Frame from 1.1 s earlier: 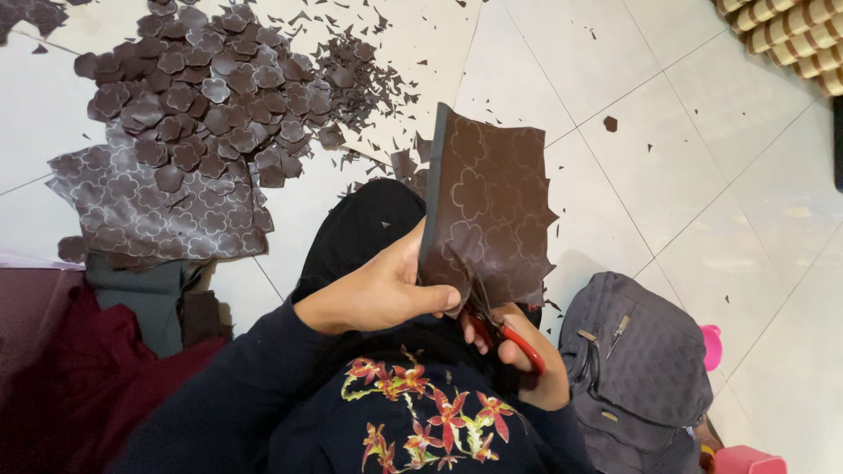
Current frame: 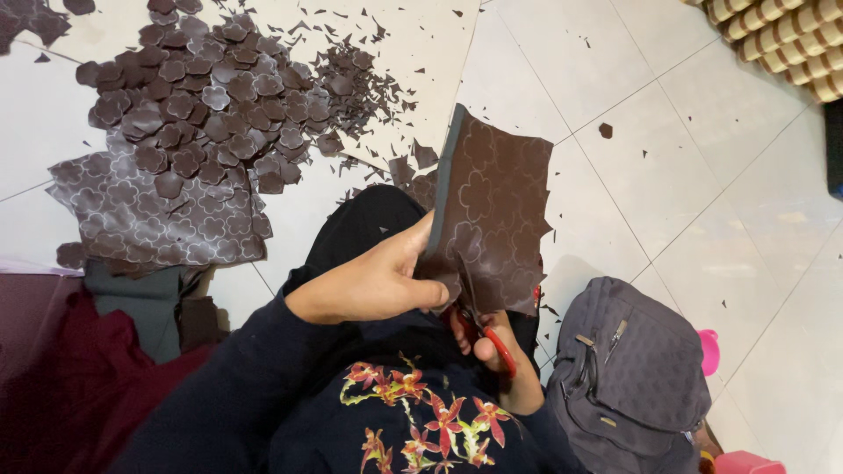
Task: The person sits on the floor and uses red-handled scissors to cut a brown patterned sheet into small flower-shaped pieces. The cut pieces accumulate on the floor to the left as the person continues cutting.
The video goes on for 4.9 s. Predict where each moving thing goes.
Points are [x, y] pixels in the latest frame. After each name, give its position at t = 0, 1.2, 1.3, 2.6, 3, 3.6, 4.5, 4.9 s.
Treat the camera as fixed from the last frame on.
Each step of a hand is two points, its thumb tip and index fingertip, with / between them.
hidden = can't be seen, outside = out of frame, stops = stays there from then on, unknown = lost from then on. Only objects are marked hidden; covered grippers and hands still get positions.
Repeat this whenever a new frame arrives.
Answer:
red-handled scissors: [477, 324] [488, 312] [488, 310] [494, 325] [486, 319] [486, 320] [467, 316] [467, 317]
brown patterned sheet with grey edge: [490, 213] [511, 210] [514, 212] [460, 234] [459, 227] [459, 229] [470, 234] [473, 236]
left hand: [443, 293]/[470, 190] [466, 266]/[483, 210] [466, 269]/[485, 213] [434, 219]/[438, 170] [438, 221]/[451, 192] [443, 230]/[445, 209] [444, 232]/[448, 212] [447, 235]/[450, 214]
right hand: [490, 350]/[455, 309] [508, 344]/[465, 299] [510, 345]/[466, 285] [516, 342]/[468, 342] [509, 334]/[474, 349] [512, 317]/[475, 348] [489, 329]/[449, 341] [481, 335]/[456, 342]

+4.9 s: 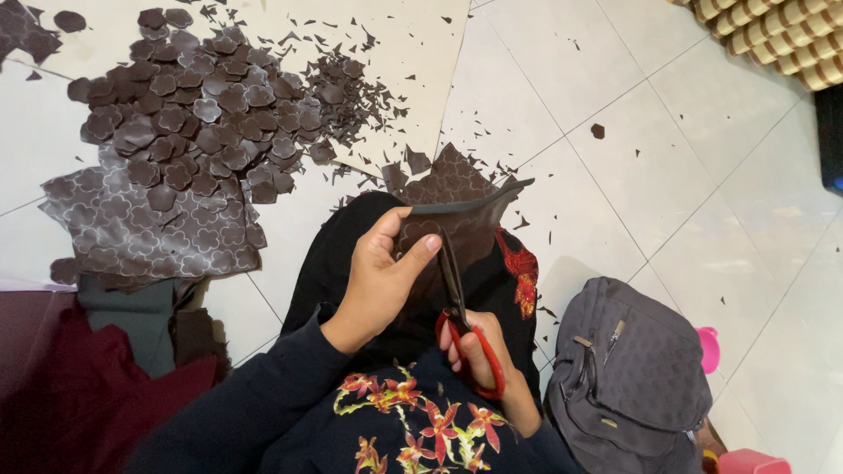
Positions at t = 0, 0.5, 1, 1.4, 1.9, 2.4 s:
left hand: [436, 239]/[438, 218] [441, 243]/[444, 221] [447, 252]/[451, 228] [448, 254]/[454, 227] [448, 262]/[460, 225] [447, 275]/[465, 227]

